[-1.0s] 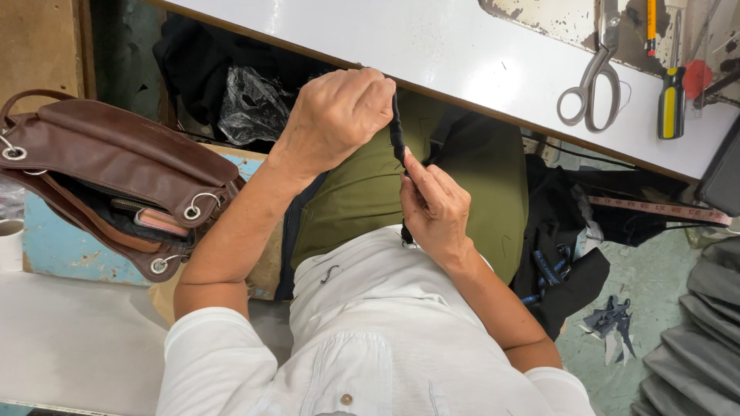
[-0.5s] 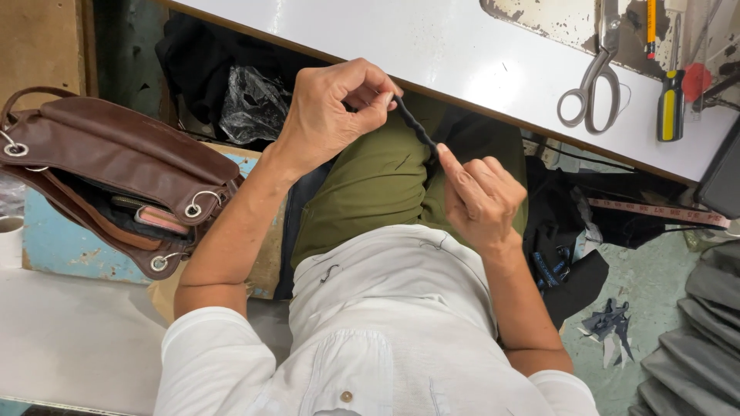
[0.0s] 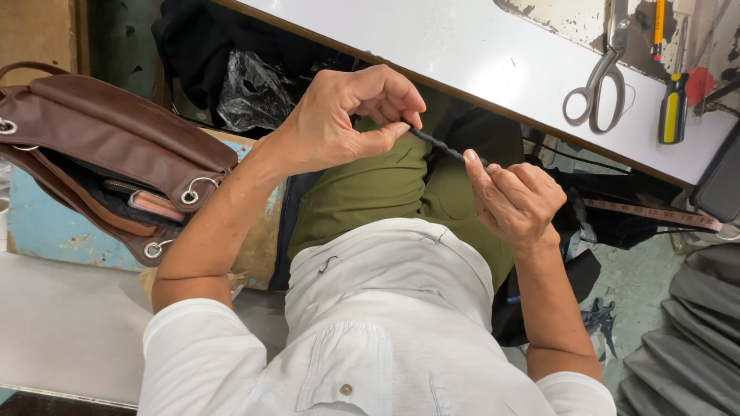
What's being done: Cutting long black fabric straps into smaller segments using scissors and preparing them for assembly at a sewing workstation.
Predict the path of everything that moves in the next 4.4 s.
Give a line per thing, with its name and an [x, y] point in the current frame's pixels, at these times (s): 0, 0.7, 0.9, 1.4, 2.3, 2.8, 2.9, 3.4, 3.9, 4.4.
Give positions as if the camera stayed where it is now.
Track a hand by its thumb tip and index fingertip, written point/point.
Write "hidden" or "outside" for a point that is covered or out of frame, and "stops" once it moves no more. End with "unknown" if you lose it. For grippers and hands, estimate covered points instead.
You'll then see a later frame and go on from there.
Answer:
black fabric strap: [442, 146] [440, 154] [444, 156] [440, 156] [438, 147] [438, 146] [437, 147] [431, 148] [442, 152] [430, 156]
left hand: [402, 126]/[416, 112] [393, 121]/[419, 124] [391, 122]/[414, 128] [400, 120]/[427, 121] [396, 107]/[393, 116] [397, 107]/[392, 120] [397, 105]/[394, 117] [383, 98]/[388, 114] [426, 148]/[430, 108] [428, 138]/[419, 103]
right hand: [487, 153]/[465, 159] [491, 167]/[460, 165] [483, 166]/[457, 164] [477, 182]/[454, 164] [493, 174]/[460, 163] [494, 178]/[458, 160] [491, 178]/[457, 161] [478, 178]/[449, 162] [465, 186]/[462, 176] [444, 190]/[444, 177]

